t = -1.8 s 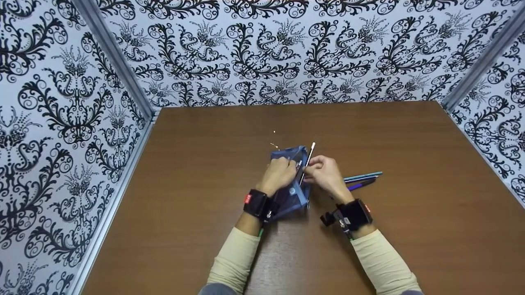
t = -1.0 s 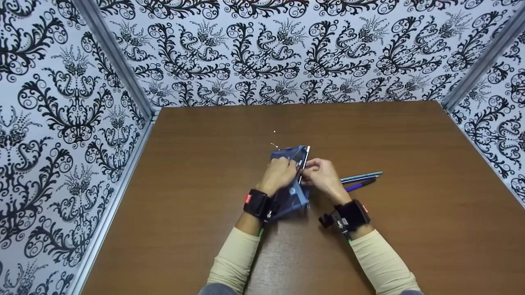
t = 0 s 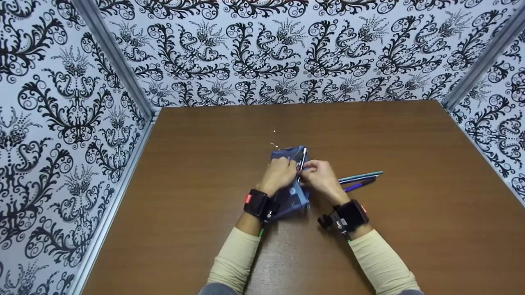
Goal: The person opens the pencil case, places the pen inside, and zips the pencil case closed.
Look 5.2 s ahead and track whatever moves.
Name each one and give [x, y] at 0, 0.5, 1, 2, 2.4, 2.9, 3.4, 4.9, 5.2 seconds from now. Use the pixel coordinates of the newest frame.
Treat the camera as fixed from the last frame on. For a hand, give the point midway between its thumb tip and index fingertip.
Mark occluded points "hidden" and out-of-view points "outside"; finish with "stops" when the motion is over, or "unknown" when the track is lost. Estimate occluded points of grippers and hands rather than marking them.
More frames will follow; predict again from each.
right hand: [303, 173] [302, 174] [300, 173] [320, 165] [327, 170] [336, 177] [342, 181] stops

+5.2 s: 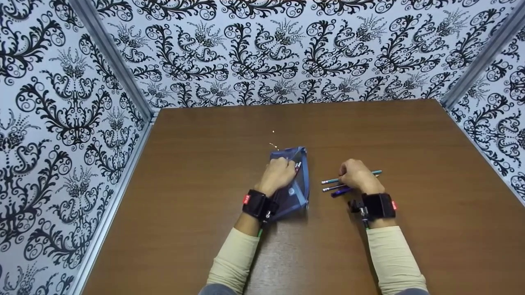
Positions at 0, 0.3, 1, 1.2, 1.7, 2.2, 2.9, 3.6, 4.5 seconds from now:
teal pencil with white eraser: [351, 177] [351, 176] [350, 179] [350, 178] [349, 175] [347, 172] [346, 168] [345, 165] [344, 163]
right hand: [344, 180] [344, 181] [342, 185] [341, 184] [341, 179] [339, 175] [338, 170] [337, 166] [338, 164]

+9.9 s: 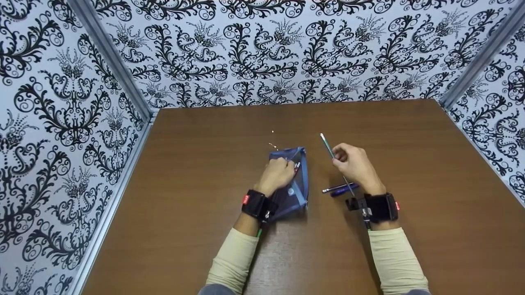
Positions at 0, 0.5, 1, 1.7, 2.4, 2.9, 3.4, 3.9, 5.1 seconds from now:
teal pencil with white eraser: [338, 165] [338, 164] [338, 164] [337, 162] [336, 160] [335, 160] [337, 158] [338, 154] [337, 151]
right hand: [335, 159] [336, 158] [336, 157] [337, 156] [338, 153] [338, 153] [339, 150] [343, 147] [342, 146]

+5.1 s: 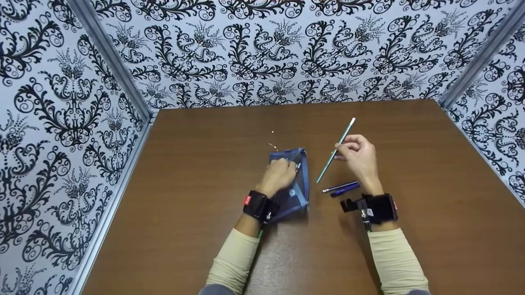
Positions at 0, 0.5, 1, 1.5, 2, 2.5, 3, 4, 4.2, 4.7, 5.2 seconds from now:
teal pencil with white eraser: [336, 151] [336, 150] [334, 150] [331, 150] [330, 150] [329, 150] [326, 151] [319, 153] [318, 153] [315, 155] [311, 157]
right hand: [342, 146] [342, 145] [340, 145] [337, 146] [336, 146] [335, 146] [332, 147] [324, 150] [323, 151] [320, 152] [316, 155]

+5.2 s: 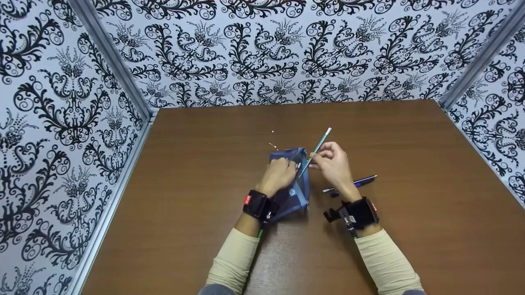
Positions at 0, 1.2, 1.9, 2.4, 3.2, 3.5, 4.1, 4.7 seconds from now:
teal pencil with white eraser: [312, 157] [306, 163] [303, 167] [301, 169] [298, 170] [297, 170] hidden hidden
right hand: [316, 155] [310, 163] [307, 168] [304, 171] [303, 173] [302, 174] [305, 174] [324, 176]

